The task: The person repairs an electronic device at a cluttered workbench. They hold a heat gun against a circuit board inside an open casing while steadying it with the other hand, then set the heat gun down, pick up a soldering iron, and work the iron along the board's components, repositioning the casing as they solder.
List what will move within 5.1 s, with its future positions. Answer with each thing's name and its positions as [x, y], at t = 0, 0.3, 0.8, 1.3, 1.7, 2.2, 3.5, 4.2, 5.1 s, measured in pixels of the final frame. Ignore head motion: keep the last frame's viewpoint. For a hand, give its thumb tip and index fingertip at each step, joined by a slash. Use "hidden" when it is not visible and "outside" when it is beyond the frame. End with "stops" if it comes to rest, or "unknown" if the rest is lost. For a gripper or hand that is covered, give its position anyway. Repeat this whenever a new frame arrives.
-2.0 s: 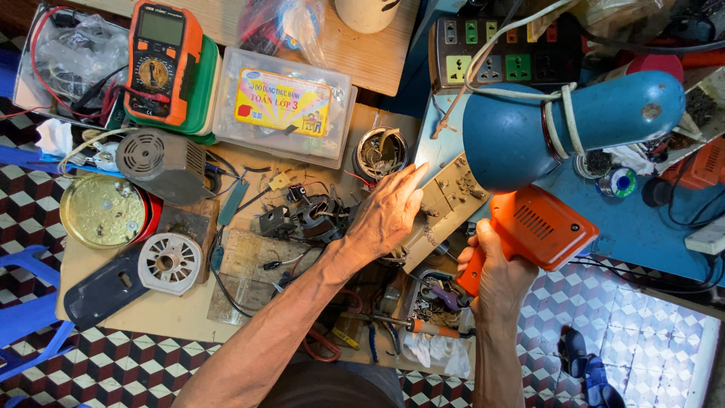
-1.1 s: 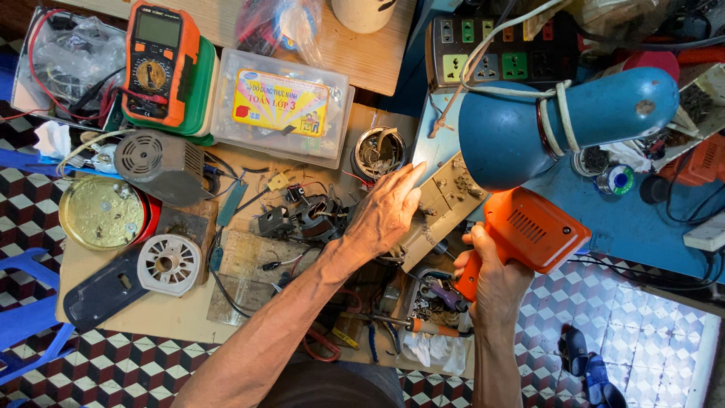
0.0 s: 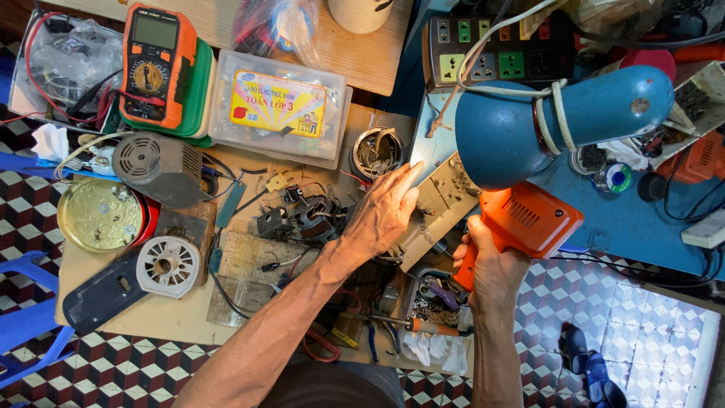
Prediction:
left hand: [413, 191]/[418, 163] [412, 190]/[416, 164] [425, 189]/[424, 152] [453, 164]/[448, 151] [452, 163]/[446, 156] [448, 170]/[440, 163] [444, 168]/[440, 160] [449, 165]/[440, 157] [450, 166]/[440, 157]

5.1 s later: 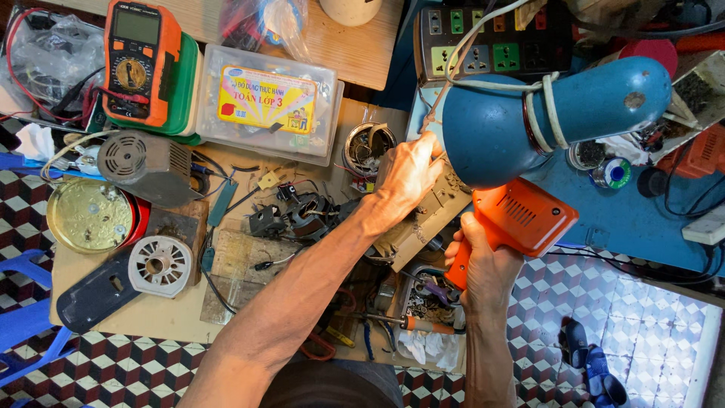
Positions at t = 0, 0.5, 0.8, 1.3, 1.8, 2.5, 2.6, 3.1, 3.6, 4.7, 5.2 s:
orange soldering gun: [510, 221] [491, 237] [485, 236] [485, 236] [485, 235] [486, 237] [486, 237] [482, 239] [486, 239] stops
left hand: [443, 162]/[433, 153] [399, 190]/[406, 167] stops
right hand: [467, 218]/[469, 218] [451, 225]/[455, 225] [445, 223]/[449, 223] [447, 221]/[450, 220] [447, 220]/[449, 220] [448, 223]/[450, 224] [448, 221]/[450, 222] [443, 225]/[448, 225] [446, 226]/[448, 225] [449, 222]/[453, 222] [451, 222]/[454, 219]

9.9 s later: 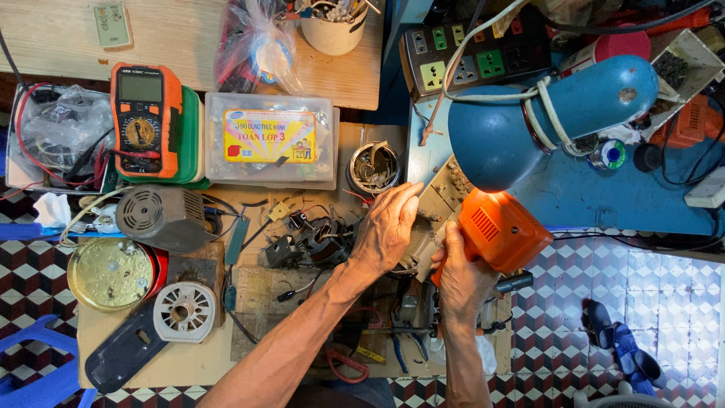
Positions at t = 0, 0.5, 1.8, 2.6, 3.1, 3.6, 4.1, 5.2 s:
orange soldering gun: [495, 232] [497, 233] [501, 236] [508, 233] [500, 230] [499, 231] [504, 232] [510, 232]
beige device casing with circuit board: [437, 212] [438, 213] [439, 214] [427, 221] [421, 224] [419, 224] [430, 222] [439, 221]
left hand: [413, 201]/[417, 184] [413, 201]/[417, 185] [414, 201]/[416, 184] [436, 157]/[432, 166] [446, 158]/[430, 163] [447, 152]/[437, 159] [416, 175]/[418, 169] [412, 206]/[411, 182]
right hand: [453, 226]/[455, 225] [456, 227]/[457, 227] [462, 229]/[463, 226] [467, 228]/[468, 225] [462, 224]/[461, 227] [463, 226]/[460, 228] stops

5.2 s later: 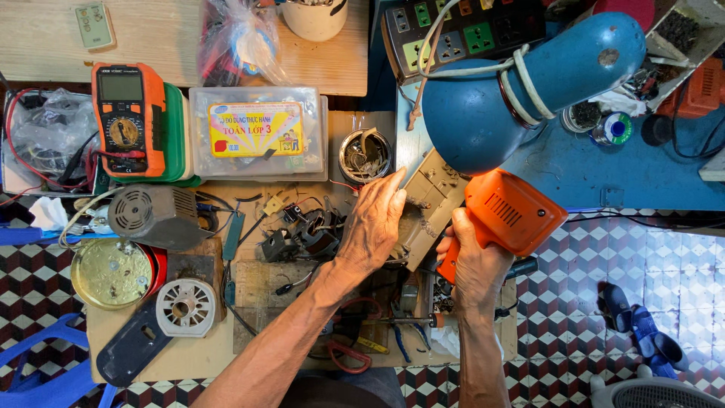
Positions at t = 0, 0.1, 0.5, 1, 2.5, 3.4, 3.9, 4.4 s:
right hand: [458, 214]/[459, 217] [457, 212]/[458, 215] [460, 212]/[460, 215] [458, 213]/[460, 214] [460, 207]/[466, 201] [458, 211]/[462, 208] stops

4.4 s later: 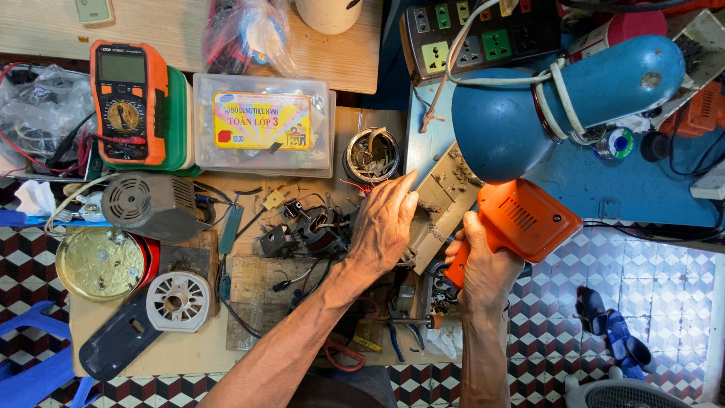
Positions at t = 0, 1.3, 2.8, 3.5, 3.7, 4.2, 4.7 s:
orange soldering gun: [515, 223] [515, 225] [672, 203] stops
orange-handled soldering iron: [427, 322] [427, 322] [427, 322] [455, 314] [555, 322] [543, 235] [542, 221]
left hand: [412, 196]/[411, 172] [412, 196]/[411, 172] [321, 295]/[309, 266] [313, 296]/[311, 257] [363, 253]/[356, 214] [413, 210]/[402, 173] [414, 211]/[405, 172]
right hand: [470, 219]/[473, 216] [471, 219]/[473, 215] [657, 222]/[654, 228] [473, 305]/[470, 306] [565, 326]/[565, 325] [547, 244]/[560, 230] [547, 221]/[561, 222]

